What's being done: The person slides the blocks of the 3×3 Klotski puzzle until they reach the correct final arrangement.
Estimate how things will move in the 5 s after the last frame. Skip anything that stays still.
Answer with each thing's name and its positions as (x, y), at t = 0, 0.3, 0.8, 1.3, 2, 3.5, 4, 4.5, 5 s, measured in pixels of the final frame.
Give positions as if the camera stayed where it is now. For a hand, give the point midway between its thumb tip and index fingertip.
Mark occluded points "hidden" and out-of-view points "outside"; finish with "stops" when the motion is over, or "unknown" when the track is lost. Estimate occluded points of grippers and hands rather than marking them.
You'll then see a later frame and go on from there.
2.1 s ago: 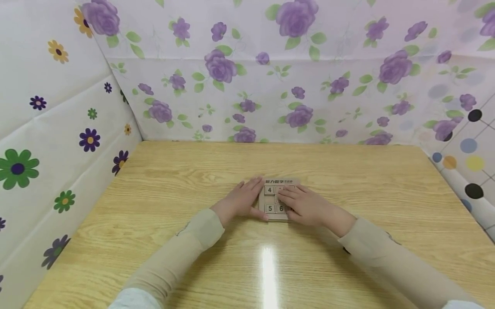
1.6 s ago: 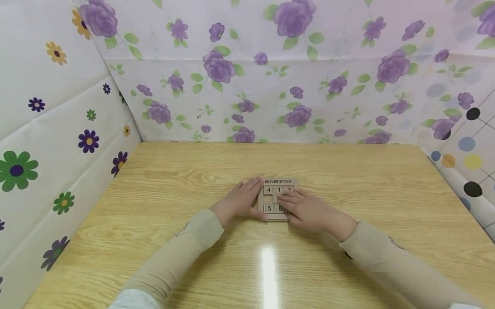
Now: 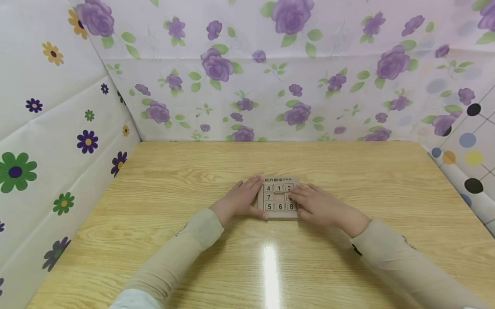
wooden number 6 tile: (280, 207) (280, 207) (280, 207) (280, 207) (280, 207) (280, 206) (271, 206) stops
wooden number 7 tile: (269, 197) (269, 197) (269, 197) (279, 197) stops
wooden number 8 tile: (292, 207) (292, 207) (292, 207) (292, 207) (292, 207) hidden hidden (291, 207) (281, 206)
right hand: (289, 200) (288, 200) (269, 206) (280, 204) (290, 196) (280, 210) (270, 212) (288, 211) (282, 214)

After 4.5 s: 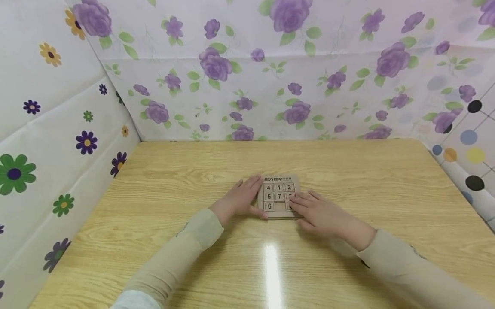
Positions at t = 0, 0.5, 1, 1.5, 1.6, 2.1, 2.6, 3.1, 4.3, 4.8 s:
wooden number 1 tile: (278, 187) (278, 187) (278, 187) (278, 187) (278, 187) (278, 187) (278, 187) (278, 187) (279, 187) (289, 187)
wooden number 3 tile: (290, 196) (290, 196) (290, 197) (291, 205) stops
wooden number 8 tile: (291, 206) (281, 206) stops
right hand: (288, 211) (282, 213) (286, 206) (291, 213) (291, 215) (289, 200) (288, 202) (286, 202) (276, 197) (283, 197)

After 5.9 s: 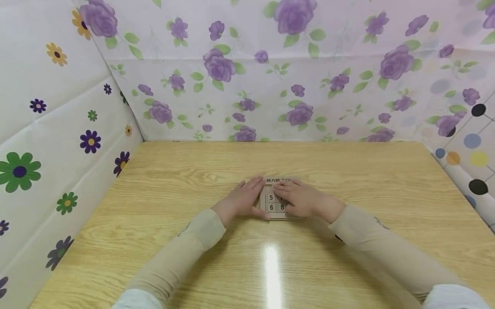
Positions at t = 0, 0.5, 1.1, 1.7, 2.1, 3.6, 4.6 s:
wooden number 6 tile: (271, 208) (271, 208) (271, 208) (271, 208) (271, 207) (271, 198) (271, 198)
wooden number 8 tile: (282, 207) (282, 207) (282, 207) (282, 207) hidden (277, 207) (271, 208)
right hand: (276, 195) (279, 199) (273, 201) (274, 202) (276, 215) (279, 215) (296, 215)

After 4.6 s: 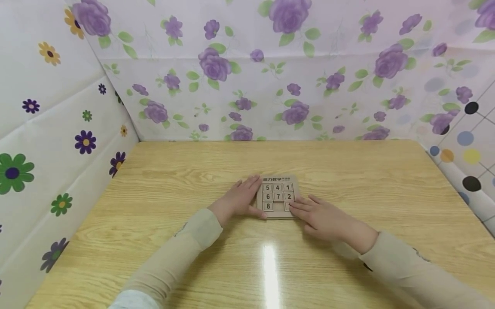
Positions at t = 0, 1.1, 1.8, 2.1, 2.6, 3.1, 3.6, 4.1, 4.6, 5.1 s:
wooden number 2 tile: (288, 197) (288, 198) (290, 206) stops
wooden number 3 tile: (289, 206) (279, 206) stops
right hand: (292, 214) (289, 202) (290, 206) (288, 197) (290, 204) (281, 196) (281, 194) (288, 195) (282, 202) (281, 203)

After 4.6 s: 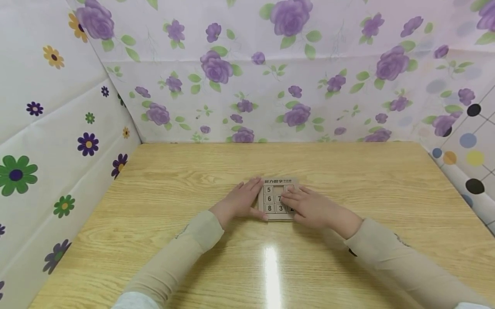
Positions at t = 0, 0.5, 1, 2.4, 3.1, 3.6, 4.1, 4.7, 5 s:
wooden number 5 tile: (268, 190) (268, 190) (268, 190) (274, 190) (279, 190) stops
wooden number 8 tile: (269, 209) (269, 209) (269, 209) (269, 209) (269, 209) (269, 209) (269, 207) (269, 199) (269, 198)
right hand: (283, 204) (283, 205) (288, 206) (272, 198) (271, 206) (269, 198) (272, 213) (271, 206) (277, 208)

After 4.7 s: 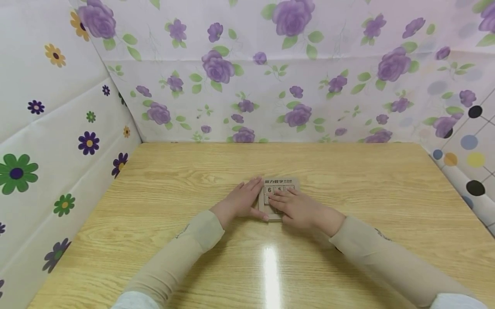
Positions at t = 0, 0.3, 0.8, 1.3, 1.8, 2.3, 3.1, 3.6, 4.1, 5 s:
wooden number 1 tile: (290, 198) (290, 198) (290, 198) (290, 198) (290, 198) (290, 198) (291, 207) stops
wooden number 2 tile: hidden hidden hidden hidden (291, 208) (281, 208) stops
wooden number 3 tile: (280, 208) (280, 208) (276, 208) (270, 209) stops
right hand: (272, 206) (277, 208) (280, 214) (277, 214) (294, 214) (283, 214) (292, 214) (291, 202) (289, 201) (284, 198)

